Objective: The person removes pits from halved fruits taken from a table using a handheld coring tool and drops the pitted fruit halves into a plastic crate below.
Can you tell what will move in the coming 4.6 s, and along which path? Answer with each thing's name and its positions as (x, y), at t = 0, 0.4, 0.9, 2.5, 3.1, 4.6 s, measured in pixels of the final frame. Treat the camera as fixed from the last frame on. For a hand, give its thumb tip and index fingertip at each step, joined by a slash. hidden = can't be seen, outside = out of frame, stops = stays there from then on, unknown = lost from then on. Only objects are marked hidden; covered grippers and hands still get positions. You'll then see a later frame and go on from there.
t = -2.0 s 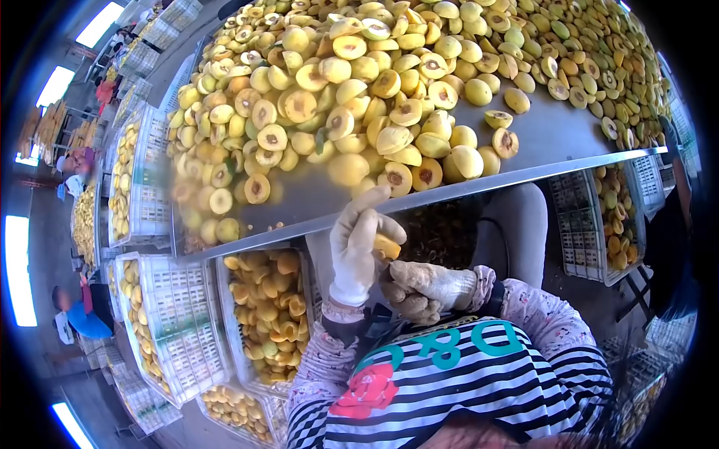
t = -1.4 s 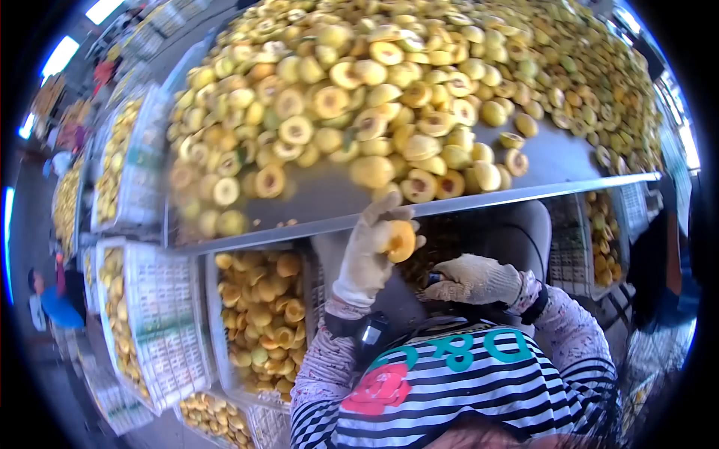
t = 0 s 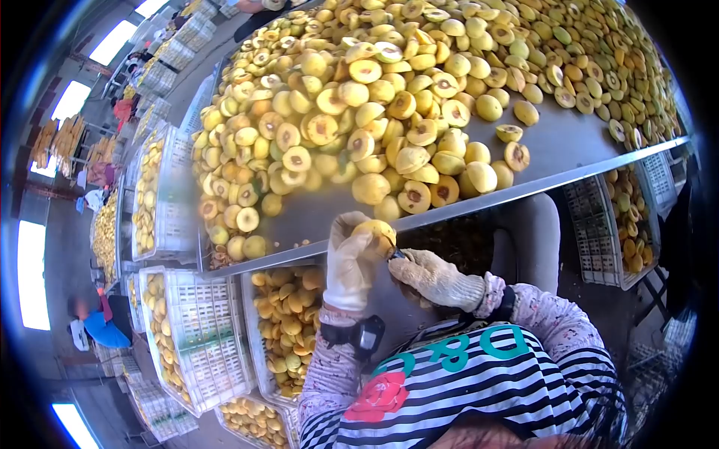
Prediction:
metal loop coring tool: (394, 251) (415, 250) (409, 263) (388, 277) (426, 229) (386, 256)
yellow peach half: (375, 237) (409, 234) (404, 245) (279, 282) hidden hidden
yellow peach half: (371, 189) (371, 189) (371, 189) (371, 189) (370, 188) (373, 244)
left hand: (366, 232)/(362, 218) (386, 220)/(395, 211) (385, 224)/(396, 211) (264, 276)/(261, 266) (392, 213)/(375, 214) (340, 228)/(371, 223)
right hand: (390, 266)/(397, 283) (409, 262)/(407, 271) (403, 274)/(402, 287) (399, 292)/(414, 305) (426, 242)/(427, 266) (379, 267)/(378, 276)

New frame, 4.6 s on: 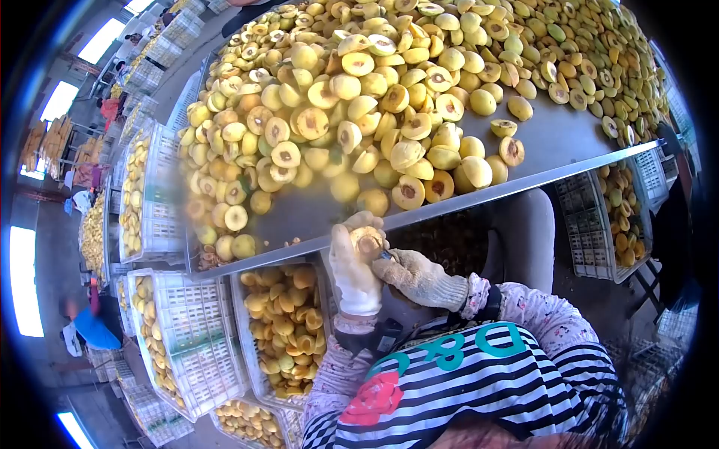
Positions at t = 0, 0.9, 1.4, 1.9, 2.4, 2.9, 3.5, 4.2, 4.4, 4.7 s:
metal loop coring tool: (382, 254) (403, 253) (394, 264) (394, 257) (402, 255) (403, 262) (373, 265) (381, 264) (391, 253) (396, 255)
yellow peach half: (367, 241) (389, 241) (380, 244) (386, 245) (389, 242) (393, 245) (371, 247) hidden hidden hidden
left hand: (334, 226)/(365, 220) (377, 235)/(385, 222) (363, 235)/(363, 225) (366, 232)/(380, 221) (370, 219)/(377, 201) (385, 219)/(397, 207) (346, 224)/(358, 209) (260, 275)/(242, 278) (234, 286)/(228, 285) (338, 208)/(334, 189)
right hand: (375, 266)/(374, 274) (395, 267)/(396, 279) (386, 269)/(394, 288) (393, 271)/(396, 290) (396, 270)/(390, 276) (397, 274)/(404, 292) (386, 251)/(396, 283) (380, 275)/(395, 288) (391, 266)/(403, 279) (393, 268)/(405, 282)

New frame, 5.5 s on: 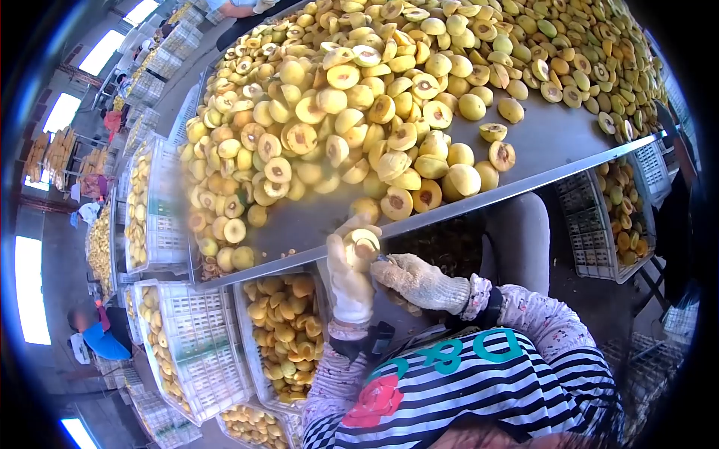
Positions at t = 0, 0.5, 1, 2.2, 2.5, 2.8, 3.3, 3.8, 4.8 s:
metal loop coring tool: (377, 257) (379, 270) (385, 277) (386, 270) (408, 257) (420, 249) (383, 264) (388, 273) (399, 291)
yellow peach half: (362, 245) (376, 252) (379, 257) hidden hidden hidden hidden hidden hidden
yellow peach half: (364, 210) (364, 210) (364, 210) (364, 210) (368, 207) (340, 214) (370, 249) (383, 254) (404, 258)
left hand: (333, 235)/(363, 222) (364, 233)/(374, 219) (366, 233)/(376, 214) (246, 293)/(243, 292) (376, 220)/(363, 193) (337, 211)/(345, 191) (346, 233)/(371, 230) (366, 229)/(375, 215) (327, 278)/(333, 261)
right hand: (373, 267)/(387, 289) (372, 280)/(385, 298) (380, 284)/(394, 304) (381, 279)/(391, 289) (404, 271)/(413, 290) (416, 268)/(422, 283) (376, 275)/(383, 292) (383, 284)/(395, 303) (393, 305)/(409, 304)

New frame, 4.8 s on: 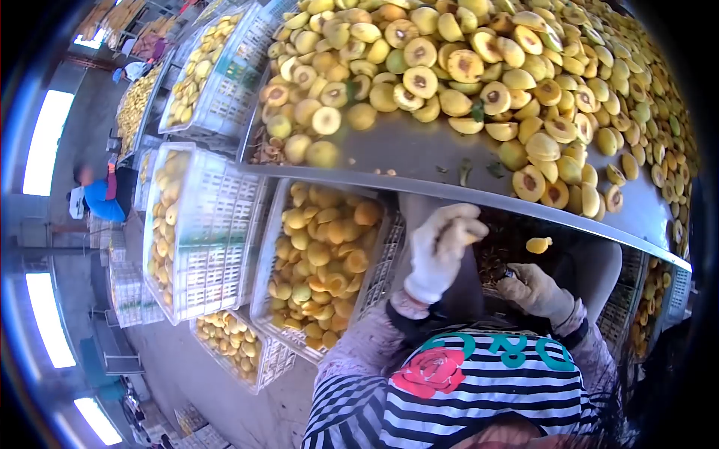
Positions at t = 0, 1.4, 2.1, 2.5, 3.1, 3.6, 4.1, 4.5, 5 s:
metal loop coring tool: (508, 273) (540, 246) (516, 249) (514, 267) (498, 253) (511, 263) (491, 252) (545, 232) (552, 231)
yellow peach half: (529, 183) (519, 226) (521, 226) (513, 245) (508, 234) (515, 228) hidden hidden hidden
yellow peach half: (494, 98) (494, 98) (494, 98) (494, 98) (494, 98) (494, 98) (494, 98) (497, 103) (501, 155)
left hand: (460, 227)/(469, 210) (524, 198)/(526, 201) (527, 206)/(534, 198) (518, 217)/(529, 206) (518, 204)/(536, 207) (506, 211)/(528, 209) (293, 241)/(289, 233) (515, 138)/(513, 125) (522, 169)/(516, 141)
right hand: (501, 285)/(506, 290) (535, 256)/(524, 278) (510, 262)/(497, 270) (513, 273)/(506, 301) (504, 254)/(497, 287) (525, 249)/(523, 296) (487, 267)/(490, 283) (546, 241)/(532, 271) (547, 244)/(538, 269)

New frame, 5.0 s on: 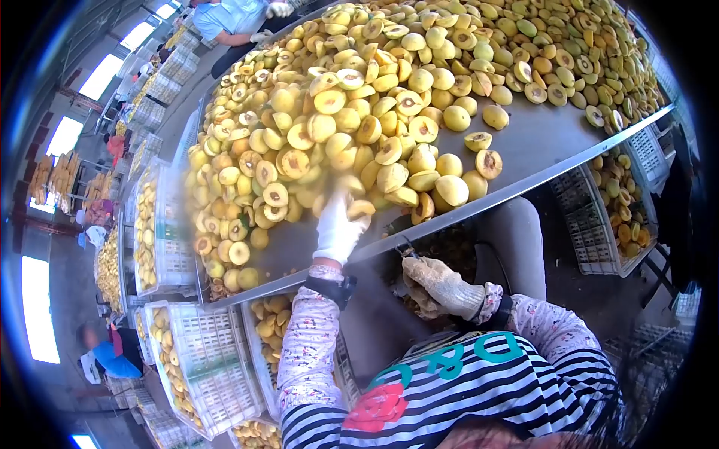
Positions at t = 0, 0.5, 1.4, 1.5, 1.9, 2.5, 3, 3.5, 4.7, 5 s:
metal loop coring tool: (408, 250) (389, 264) (381, 283) (382, 283) (387, 283) (367, 308) (345, 301) (363, 280) stops
yellow peach half: (359, 210) (368, 264) (364, 273) (366, 273) (373, 266) (361, 290) (340, 283) hidden hidden hidden
yellow peach half: hidden (326, 215) (326, 215) (326, 215) (326, 215) (326, 215) (326, 215) (326, 215) (351, 269) (349, 270)
left hand: (369, 215)/(354, 197) (349, 263)/(360, 249) (336, 262)/(342, 260) (341, 257)/(347, 253) (355, 257)/(353, 236) (342, 283)/(360, 261) (303, 265)/(314, 251) (276, 336)/(267, 331) (321, 259)/(342, 250) (322, 259)/(334, 246)
right hand: (407, 263)/(415, 285) (370, 277)/(375, 256) (374, 292)/(383, 311) (374, 293)/(385, 311) (379, 296)/(397, 315) (377, 298)/(391, 330) (354, 283)/(366, 319) (369, 288)/(385, 312) (360, 293)/(360, 298) (357, 295)/(363, 309)

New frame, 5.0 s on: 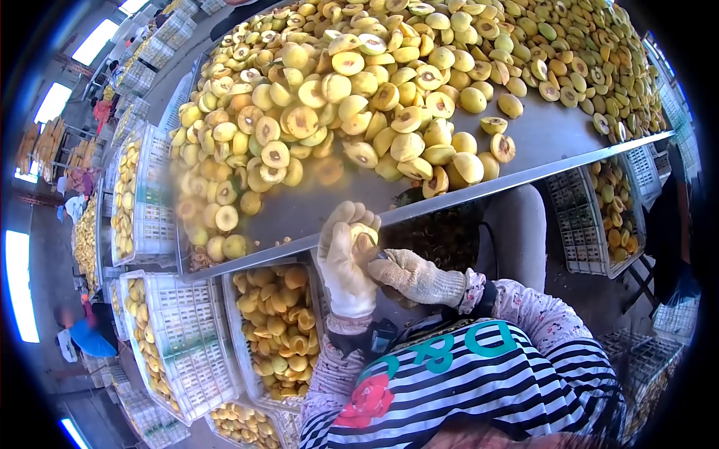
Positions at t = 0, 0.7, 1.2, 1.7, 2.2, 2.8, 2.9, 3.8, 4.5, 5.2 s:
metal loop coring tool: (376, 254) (392, 263) (363, 278) (384, 245) (415, 228) (393, 257) (389, 260) (386, 277) (390, 266) (369, 278)
yellow peach half: (363, 238) (381, 246) (364, 262) (297, 273) hidden hidden hidden hidden hidden hidden
orange-yellow peach half: (328, 171) (328, 171) (328, 171) (328, 171) (330, 172) (381, 239) (377, 244) (371, 261) (378, 252) (360, 262)
left hand: (337, 222)/(350, 209) (367, 227)/(380, 212) (355, 244)/(371, 220) (286, 267)/(280, 248) (337, 175)/(312, 166) (338, 223)/(378, 221) (331, 228)/(372, 224) (340, 248)/(361, 220) (343, 218)/(351, 190) (358, 237)/(376, 220)
right hand: (371, 267)/(374, 283) (382, 281)/(389, 293) (371, 273)/(387, 307) (400, 249)/(402, 286) (417, 240)/(423, 266) (386, 273)/(385, 283) (380, 276)/(378, 279) (376, 294)/(370, 283) (389, 274)/(404, 300) (364, 282)/(380, 305)

